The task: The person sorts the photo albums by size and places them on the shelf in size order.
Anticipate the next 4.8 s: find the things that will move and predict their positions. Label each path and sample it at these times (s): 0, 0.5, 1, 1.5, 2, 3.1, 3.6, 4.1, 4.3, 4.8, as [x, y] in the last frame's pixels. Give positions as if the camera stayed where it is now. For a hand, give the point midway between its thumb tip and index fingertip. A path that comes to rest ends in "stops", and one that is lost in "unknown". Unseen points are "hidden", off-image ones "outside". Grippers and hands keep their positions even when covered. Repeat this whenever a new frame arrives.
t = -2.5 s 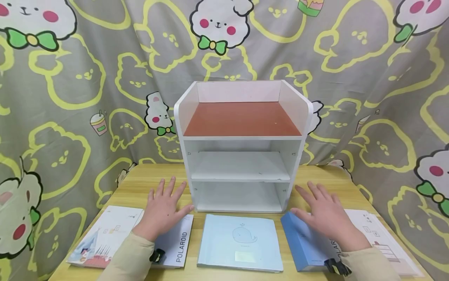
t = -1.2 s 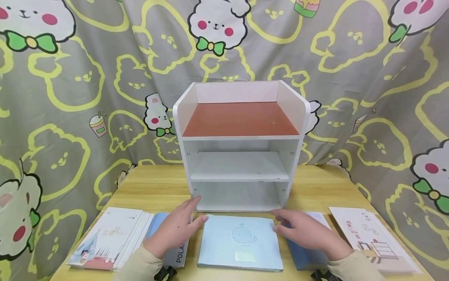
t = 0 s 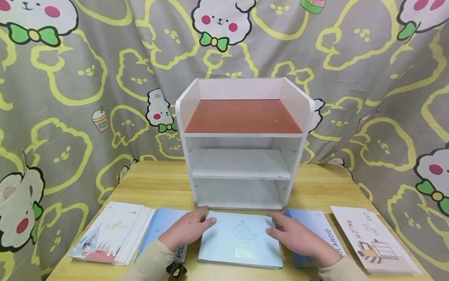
light blue whale photo album: [241, 238] [241, 237] [241, 233] [242, 231] [242, 226] [241, 222] [239, 219] [241, 217] [242, 212] [242, 208]
right hand: [267, 222] [267, 222] [269, 216] [273, 214] [279, 214] [274, 217] [269, 220] [270, 221] [271, 218] [271, 216]

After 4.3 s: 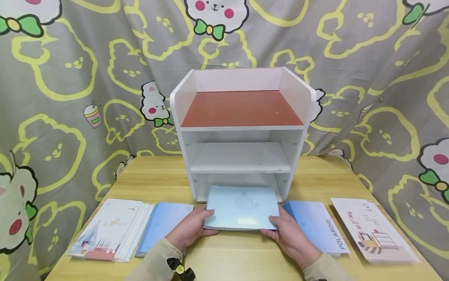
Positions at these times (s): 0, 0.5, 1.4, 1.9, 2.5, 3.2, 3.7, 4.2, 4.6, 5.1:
light blue whale photo album: [242, 207] [242, 202] [242, 199] [242, 200] [242, 199] [242, 194] [242, 194] [242, 193] [242, 189] [242, 186]
left hand: [214, 209] [211, 208] [208, 207] [209, 207] [209, 208] [210, 207] [222, 218] [230, 224] [229, 215] [227, 209]
right hand: [271, 212] [271, 210] [271, 205] [239, 230] [235, 226] [233, 219] [251, 221] [258, 217] [256, 213] [256, 211]

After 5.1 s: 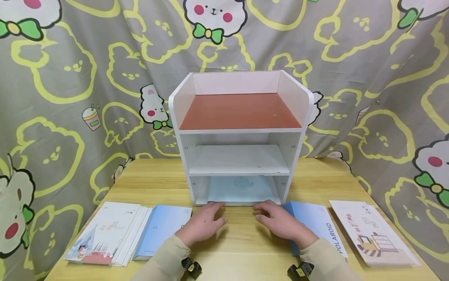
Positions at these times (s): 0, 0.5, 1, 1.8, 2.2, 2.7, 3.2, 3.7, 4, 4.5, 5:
blue Polaroid photo album: [163, 230] [163, 230] [163, 230] [167, 232] [176, 232] [199, 233] [223, 234] [234, 233] stops
left hand: [226, 211] [225, 210] [210, 215] [186, 230] [196, 230] [219, 230] [243, 232] [255, 230] [257, 230] [238, 216] [214, 228]
right hand: [255, 214] [255, 214] [256, 216] [255, 216] [255, 217] [255, 217] [255, 217] [255, 218] [255, 217] [255, 215] [264, 215]

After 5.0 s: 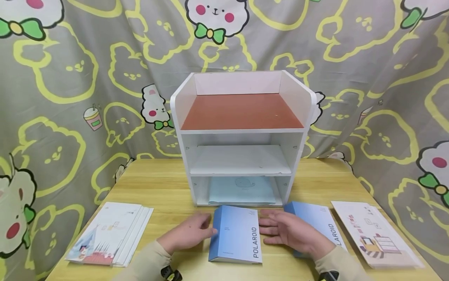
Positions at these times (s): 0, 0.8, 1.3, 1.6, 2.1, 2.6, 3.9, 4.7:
blue Polaroid photo album: [236, 233] [235, 228] [236, 228] [236, 227] [235, 217] [228, 199] [215, 176] [214, 176]
left hand: [215, 229] [221, 220] [222, 220] [222, 219] [221, 211] [212, 194] [197, 178] [196, 177]
right hand: [266, 216] [257, 219] [257, 218] [255, 218] [251, 220] [245, 200] [240, 176] [232, 218]

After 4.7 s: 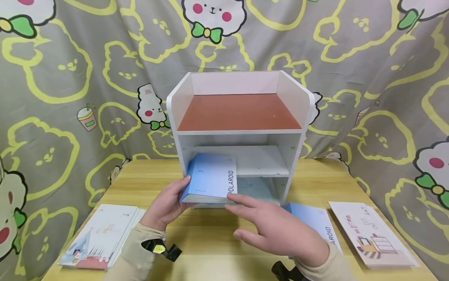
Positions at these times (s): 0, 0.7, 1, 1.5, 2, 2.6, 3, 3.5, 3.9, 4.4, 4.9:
blue Polaroid photo album: [211, 177] [211, 168] [212, 163] [213, 163] [212, 162] [213, 157] stops
blue Polaroid photo album: [314, 223] [314, 223] [314, 223] [314, 223] [314, 223] [314, 223] [314, 223] [314, 223] [314, 223] [314, 223] [310, 236]
left hand: [193, 178] [193, 176] [193, 182] [186, 184] [197, 193] [198, 187] [198, 185] [198, 184] [201, 187] [208, 200] [217, 219]
right hand: [230, 221] [226, 197] [227, 190] [231, 192] [228, 194] [225, 194] [223, 194] [223, 196] [237, 198] [283, 214] [301, 233]

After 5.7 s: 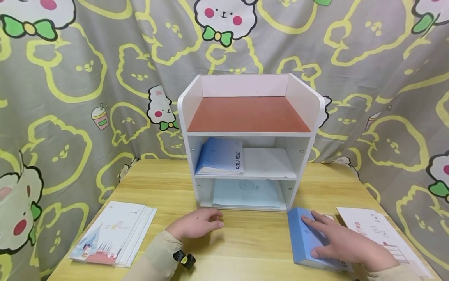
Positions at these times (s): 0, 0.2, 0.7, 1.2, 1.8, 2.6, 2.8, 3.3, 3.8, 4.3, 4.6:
blue Polaroid photo album: [319, 239] [301, 244] [270, 240] [256, 238] [258, 237] [253, 236] [252, 236] [251, 237] [257, 229] [264, 216] [269, 210]
left hand: [223, 222] [223, 222] [223, 222] [223, 222] [228, 225] [232, 224] [231, 223] [232, 224] [235, 217] [246, 212] [250, 206]
right hand: [306, 238] [293, 243] [259, 240] [244, 238] [275, 217] [275, 222] [271, 226] [265, 227] [272, 217] [279, 205] [287, 197]

